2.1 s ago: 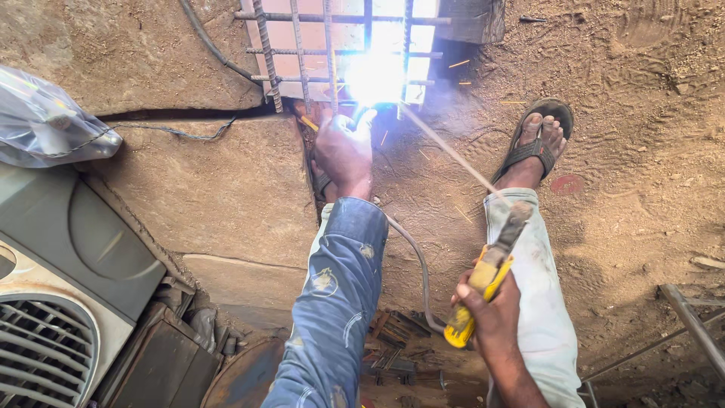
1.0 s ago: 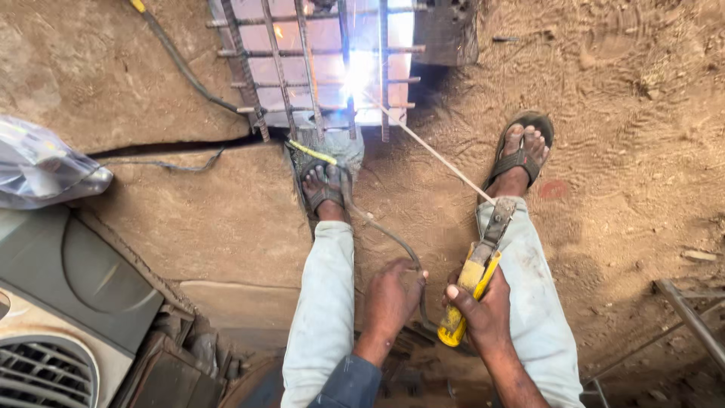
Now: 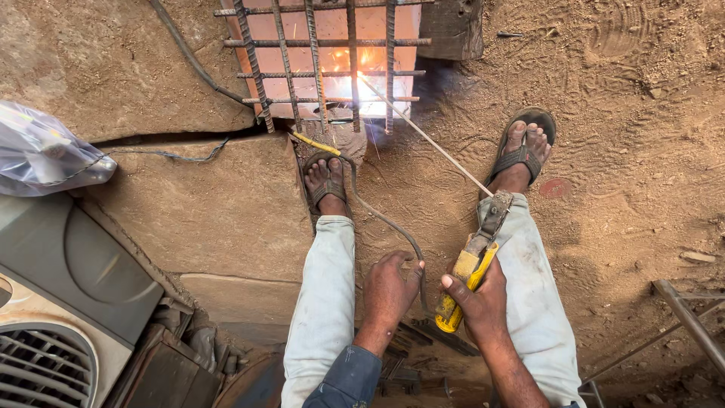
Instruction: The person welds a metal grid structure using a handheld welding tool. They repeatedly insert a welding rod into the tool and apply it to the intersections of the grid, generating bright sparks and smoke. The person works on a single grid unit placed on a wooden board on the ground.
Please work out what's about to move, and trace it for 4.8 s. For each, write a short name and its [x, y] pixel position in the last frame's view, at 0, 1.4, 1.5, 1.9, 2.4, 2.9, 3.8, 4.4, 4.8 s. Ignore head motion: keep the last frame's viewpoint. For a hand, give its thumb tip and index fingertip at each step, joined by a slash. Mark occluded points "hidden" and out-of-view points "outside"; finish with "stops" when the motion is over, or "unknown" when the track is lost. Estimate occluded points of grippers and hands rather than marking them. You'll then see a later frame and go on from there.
yellow electrode holder with welding rod: [472, 263] [472, 247] [470, 247] [468, 246] [468, 245] [481, 236] [470, 217] stops
gray welding cable: [402, 233] [407, 220] [407, 220] [409, 220] [410, 220] [414, 215] [428, 188] stops
left hand: [423, 264]/[408, 256] [422, 265]/[410, 255] [422, 265]/[409, 256] [423, 265]/[409, 255] [422, 263]/[408, 254] [421, 266]/[409, 256] [411, 258]/[401, 249] stops
right hand: [444, 277]/[462, 257] [445, 261]/[461, 243] [443, 261]/[461, 242] [443, 261]/[458, 241] [446, 258]/[457, 240] [455, 254]/[471, 233] [439, 236]/[462, 213] stops

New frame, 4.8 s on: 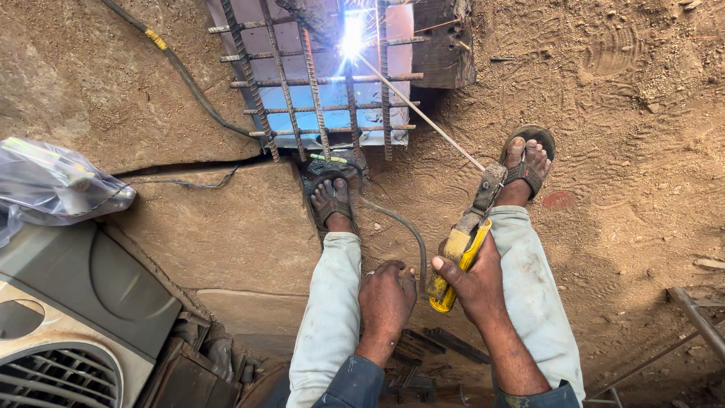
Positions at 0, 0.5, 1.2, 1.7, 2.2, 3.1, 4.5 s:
yellow electrode holder with welding rod: [463, 241] [464, 241] [463, 223] [458, 222] [461, 220] [458, 221] [448, 199]
gray welding cable: [410, 226] [409, 226] [416, 205] [410, 206] [401, 220] [402, 220] [401, 197]
left hand: [409, 276]/[400, 265] [410, 274]/[400, 266] [406, 269]/[396, 263] [405, 269]/[394, 261] [404, 272]/[394, 260] [403, 268]/[393, 260] [396, 264]/[388, 257]
right hand: [435, 259]/[457, 233] [435, 259]/[454, 236] [427, 244]/[462, 210] [421, 242]/[456, 213] [433, 238]/[446, 212] [431, 238]/[444, 216] [411, 217]/[444, 188]

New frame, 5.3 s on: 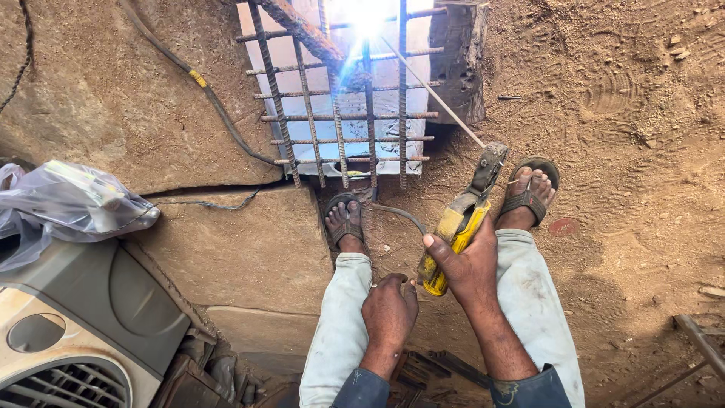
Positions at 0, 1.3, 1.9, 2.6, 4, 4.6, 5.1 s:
yellow electrode holder with welding rod: [461, 222] [466, 219] [442, 216] [430, 211] [429, 213] [441, 224] [417, 243]
gray welding cable: [415, 220] [414, 226] [404, 211] [397, 206] [392, 216] stops
left hand: [411, 284]/[401, 277] [412, 288]/[402, 277] [408, 282]/[400, 276] [409, 280]/[399, 275] [407, 285]/[398, 272] [407, 287]/[398, 277] [387, 289]/[386, 287]
right hand: [426, 237]/[455, 213] [439, 236]/[455, 215] [405, 233]/[442, 208] [395, 239]/[437, 207] [393, 233]/[429, 203] [405, 248]/[435, 215] [381, 259]/[426, 231]

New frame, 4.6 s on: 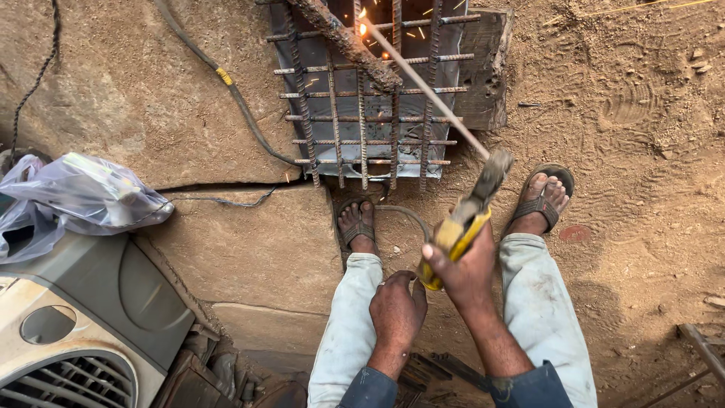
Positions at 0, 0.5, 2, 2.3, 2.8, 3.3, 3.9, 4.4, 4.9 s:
yellow electrode holder with welding rod: [462, 224] [435, 242] [414, 226] [420, 230] stops
gray welding cable: [415, 218] [410, 216] [376, 237] [392, 221] [382, 237] stops
left hand: [419, 287]/[410, 276] [399, 288]/[397, 286] [375, 290]/[372, 284] [378, 290]/[376, 287] [383, 294]/[378, 286] stops
right hand: [426, 247]/[454, 215] [399, 258]/[443, 231] [399, 237]/[408, 215] [389, 237]/[417, 218] [408, 243]/[414, 221] stops

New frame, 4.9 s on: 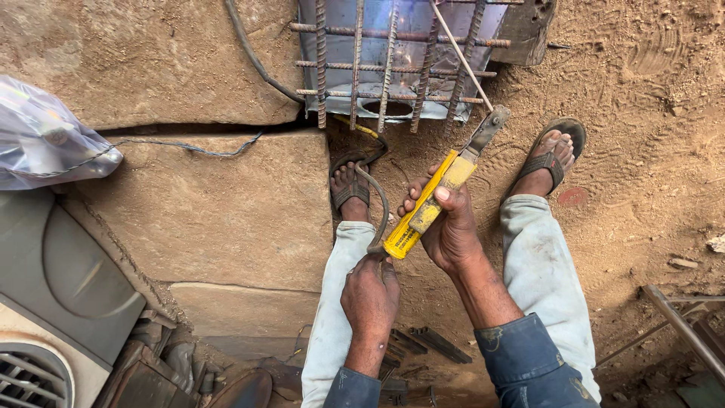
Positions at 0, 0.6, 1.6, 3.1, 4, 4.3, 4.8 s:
yellow electrode holder with welding rod: [447, 181] [455, 193] [465, 193] [459, 192] [458, 210] stops
gray welding cable: [384, 198] [402, 201] [412, 201] [404, 204] [412, 206] [415, 206] [408, 211]
right hand: [438, 192]/[433, 171] [433, 208]/[444, 182] [439, 209]/[454, 186] [439, 208]/[443, 188] [434, 225]/[446, 206] stops

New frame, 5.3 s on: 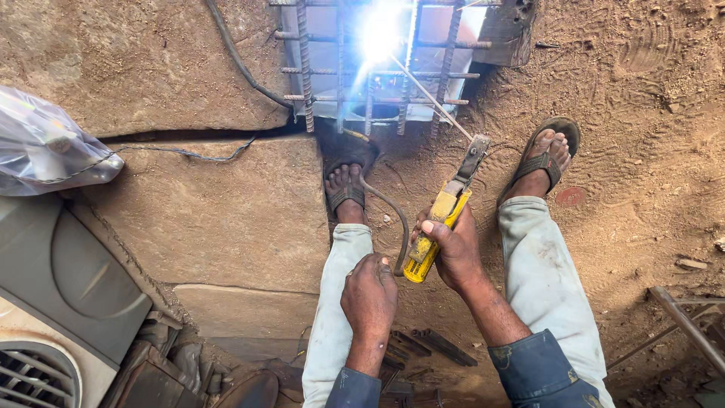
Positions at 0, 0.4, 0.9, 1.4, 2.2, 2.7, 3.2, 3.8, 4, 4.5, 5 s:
gray welding cable: [401, 213] [404, 211] [406, 210] [403, 213] [409, 218] [413, 205] [405, 224] stops
right hand: [428, 225]/[436, 206] [423, 223]/[436, 205] [419, 223]/[435, 204] [421, 224]/[434, 203] [424, 236]/[437, 216] [419, 240]/[441, 209] [428, 235]/[435, 215] [434, 232]/[431, 213] stops

